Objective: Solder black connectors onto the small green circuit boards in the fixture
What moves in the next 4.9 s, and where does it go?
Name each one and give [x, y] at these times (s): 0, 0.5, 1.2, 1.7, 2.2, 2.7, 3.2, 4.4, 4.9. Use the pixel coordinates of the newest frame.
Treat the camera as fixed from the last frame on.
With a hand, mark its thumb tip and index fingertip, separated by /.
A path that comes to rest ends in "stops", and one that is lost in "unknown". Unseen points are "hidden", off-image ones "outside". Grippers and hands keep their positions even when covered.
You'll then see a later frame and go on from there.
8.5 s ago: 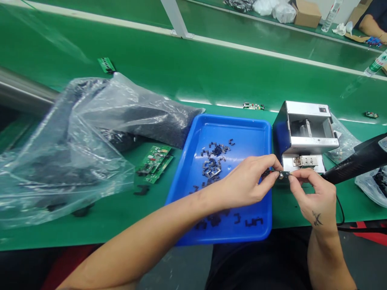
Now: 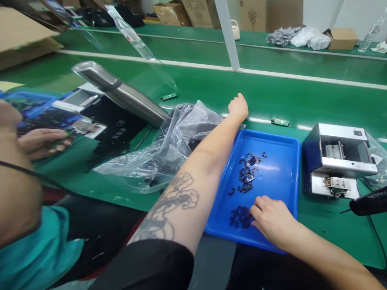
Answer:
small green circuit board: hidden [281, 133] [301, 179] [297, 181] [298, 182] [312, 181] stops
black electric screwdriver: [371, 204] [371, 204] [371, 204] [371, 204] [371, 204] [371, 204] [371, 204] [371, 204] [386, 206]
left hand: [246, 108]/[240, 99] [280, 138]/[277, 138] [302, 185]/[298, 183] [300, 185]/[297, 186] [301, 187]/[301, 188] [306, 187]/[311, 194] [295, 189]/[307, 193] [300, 189]/[306, 191] [301, 186]/[305, 190]
right hand: [252, 222]/[252, 216] [251, 208]/[246, 203] [325, 192]/[317, 184] [318, 190]/[315, 190] [315, 189]/[313, 191] [323, 192]/[319, 188] [319, 196]/[315, 193] [372, 214]/[384, 199] unknown

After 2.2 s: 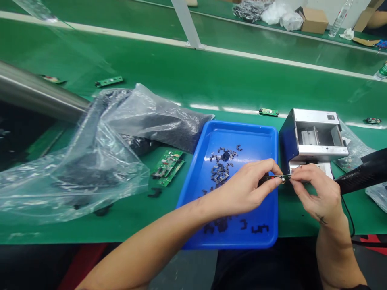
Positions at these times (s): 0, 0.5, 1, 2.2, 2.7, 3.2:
small green circuit board: [275, 178] [290, 175] stops
black electric screwdriver: [365, 174] [365, 174] [365, 174] [365, 174] [373, 181] outside
left hand: [280, 181]/[280, 182] [285, 180]/[291, 186] [274, 183]/[287, 185] [279, 182]/[285, 183] [280, 180]/[285, 182] [281, 180]/[290, 179]
right hand: [294, 180]/[292, 183] [302, 181]/[297, 178] [298, 186]/[294, 183] [345, 197]/[356, 182] unknown

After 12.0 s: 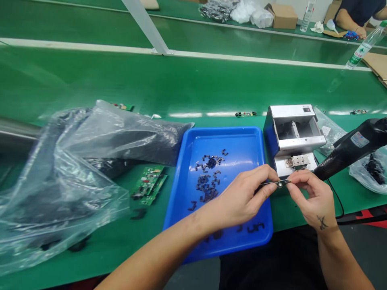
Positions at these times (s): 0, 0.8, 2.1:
small green circuit board: [274, 183] [274, 173] [275, 171]
black electric screwdriver: [349, 149] [349, 149] [355, 170]
left hand: [275, 185]/[277, 189] [267, 180]/[274, 183] [263, 178]/[276, 178]
right hand: [289, 184]/[289, 187] [286, 178]/[281, 177] unknown

